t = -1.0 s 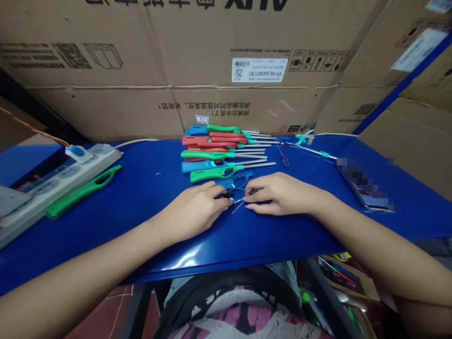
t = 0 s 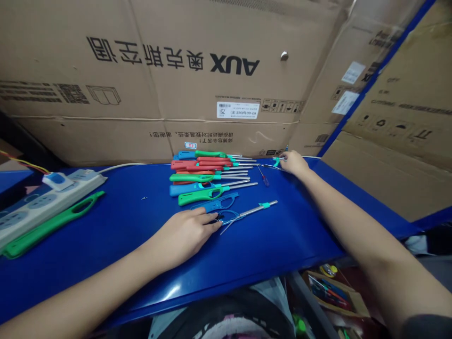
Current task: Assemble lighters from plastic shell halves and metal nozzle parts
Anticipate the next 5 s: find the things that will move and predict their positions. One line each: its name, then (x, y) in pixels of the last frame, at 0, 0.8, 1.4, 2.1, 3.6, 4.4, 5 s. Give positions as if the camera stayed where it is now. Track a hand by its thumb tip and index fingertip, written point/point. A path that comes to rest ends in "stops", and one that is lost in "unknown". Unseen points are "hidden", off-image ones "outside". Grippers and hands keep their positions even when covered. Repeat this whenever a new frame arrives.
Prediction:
metal nozzle tube with teal collar: (257, 208) (257, 208) (257, 208) (257, 208) hidden (269, 205) (270, 205)
small teal plastic trigger: hidden (241, 179) (226, 217) (219, 213) (228, 217) (224, 220) (223, 221)
left hand: (213, 228)/(222, 226) (214, 228)/(222, 221) (220, 217)/(225, 197) (225, 209)/(223, 203) (216, 228)/(220, 219) (216, 230)/(218, 220) (216, 229)/(221, 215)
right hand: (280, 162)/(278, 159) (238, 184)/(238, 177) (226, 210)/(221, 199) (230, 209)/(220, 205) (240, 214)/(240, 219) (234, 219)/(235, 225) (238, 220)/(237, 226)

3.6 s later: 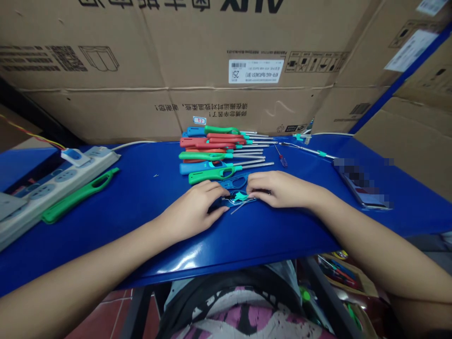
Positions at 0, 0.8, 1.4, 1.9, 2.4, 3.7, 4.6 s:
left hand: (227, 207)/(232, 199) (227, 210)/(229, 199) (226, 209)/(232, 195) (229, 210)/(237, 201) (230, 211)/(234, 204) (219, 211)/(227, 206) (226, 210)/(236, 193)
right hand: (252, 194)/(252, 200) (247, 199)/(247, 205) (250, 201)/(249, 206) (244, 202)/(245, 203) (238, 202)/(243, 201) (240, 200)/(244, 198) (303, 131)/(304, 130)

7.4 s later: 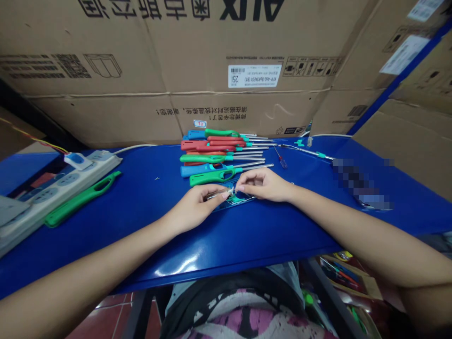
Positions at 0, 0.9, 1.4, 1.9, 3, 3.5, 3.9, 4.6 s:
clear lighter gas tank: (222, 194) (224, 194) (222, 196) (223, 196) (222, 196) (221, 194) (222, 192) (223, 206)
left hand: (233, 194)/(234, 198) (235, 195)/(236, 197) (236, 195)/(235, 200) (236, 195)/(238, 197) (235, 194)/(237, 195) (234, 195)/(236, 193) (231, 192)/(229, 188) (228, 212)/(224, 204)
right hand: (237, 191)/(237, 192) (235, 191)/(237, 192) (234, 191)/(237, 193) (230, 189)/(236, 192) (230, 189)/(237, 189) (231, 184)/(237, 190) (232, 186)/(237, 189) (237, 177)/(238, 183)

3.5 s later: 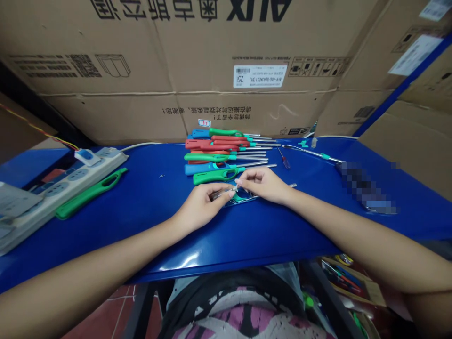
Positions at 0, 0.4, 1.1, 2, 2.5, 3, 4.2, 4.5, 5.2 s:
metal nozzle tube with teal collar: (290, 186) (290, 186) (290, 186) (286, 183) (286, 183) (287, 183) (260, 196) (259, 196) hidden
clear lighter gas tank: (225, 192) (225, 190) (223, 204) (224, 204) (224, 205) (226, 205) (230, 205) (231, 205) hidden
left hand: (237, 193)/(238, 192) (233, 190)/(232, 187) (230, 210)/(227, 203) (229, 207)/(230, 208) (226, 209)/(229, 208) (230, 207)/(227, 208) (230, 209)/(238, 204) (230, 209)/(243, 203) (230, 209)/(243, 204)
right hand: (234, 183)/(240, 189) (235, 184)/(240, 188) (239, 176)/(241, 183) (234, 200)/(232, 192) (234, 200)/(232, 190) (234, 199)/(232, 190) (250, 203)/(249, 199) (252, 205)/(249, 202) (254, 199)/(250, 198)

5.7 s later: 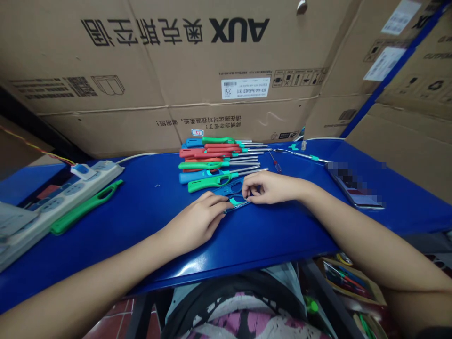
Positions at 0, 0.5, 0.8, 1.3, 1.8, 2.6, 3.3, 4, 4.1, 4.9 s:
blue lighter shell cover half: (225, 190) (225, 190) (225, 190) (225, 188) (226, 199) (226, 205) (222, 194) (220, 185) stops
blue lighter shell base half: (228, 208) (229, 207) (229, 207) (223, 209) (223, 209) (226, 210) (221, 198) (219, 189) stops
metal nozzle tube with teal collar: hidden hidden (254, 200) (254, 200) hidden hidden hidden hidden hidden (246, 176)
small teal plastic trigger: (235, 202) (235, 202) (235, 202) (235, 202) (234, 202) (233, 202) hidden hidden hidden (223, 179)
left hand: (225, 214)/(235, 209) (224, 214)/(237, 208) (223, 213)/(237, 208) (221, 200)/(228, 183) (216, 211)/(220, 199) (219, 214)/(221, 205) (216, 200)/(218, 193) (215, 195)/(220, 181) (215, 194)/(220, 182) (214, 194)/(214, 186)
right hand: (251, 200)/(246, 200) (249, 205)/(244, 202) (248, 194)/(239, 191) (241, 176)/(245, 177) (238, 206)/(229, 190) (240, 213)/(234, 198) (237, 198)/(235, 192) (242, 183)/(234, 181) (242, 186)/(232, 180) (245, 184)/(238, 169)

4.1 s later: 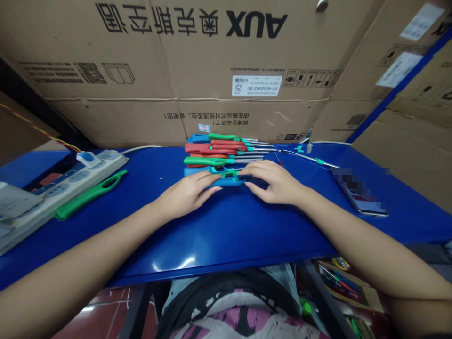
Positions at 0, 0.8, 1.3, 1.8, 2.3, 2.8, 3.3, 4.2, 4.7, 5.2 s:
blue lighter shell cover half: (224, 181) (223, 180) (223, 184) (220, 190) (227, 196) (231, 199) (236, 202) (231, 200) stops
blue lighter shell base half: (224, 185) (223, 184) (223, 187) (221, 194) (227, 200) (230, 203) (236, 206) (231, 204) stops
metal nozzle tube with teal collar: hidden (251, 175) (246, 180) (272, 179) (255, 190) (271, 188) (281, 187) (288, 188) (292, 188) (292, 188)
small teal plastic trigger: hidden (228, 176) (228, 178) (232, 186) (235, 194) (239, 196) (241, 197) (245, 198) stops
small red-handled screwdriver: (279, 160) (279, 160) (279, 160) (279, 160) (279, 160) (280, 159) (179, 165) (191, 152) (241, 161) (240, 166)
left hand: (220, 190)/(225, 178) (219, 190)/(219, 182) (220, 193)/(221, 183) (226, 193)/(222, 203) (228, 203)/(232, 190) (219, 208)/(222, 194) (222, 211)/(233, 202) (224, 206)/(232, 198) (213, 185)/(223, 176) (215, 186)/(221, 182)
right hand: (247, 184)/(238, 177) (249, 182)/(243, 167) (245, 184)/(241, 180) (243, 190)/(239, 189) (246, 195)/(246, 193) (282, 163)/(277, 157) (185, 169)/(180, 170) (201, 144)/(198, 148) (248, 149)/(246, 158) (245, 154)/(245, 162)

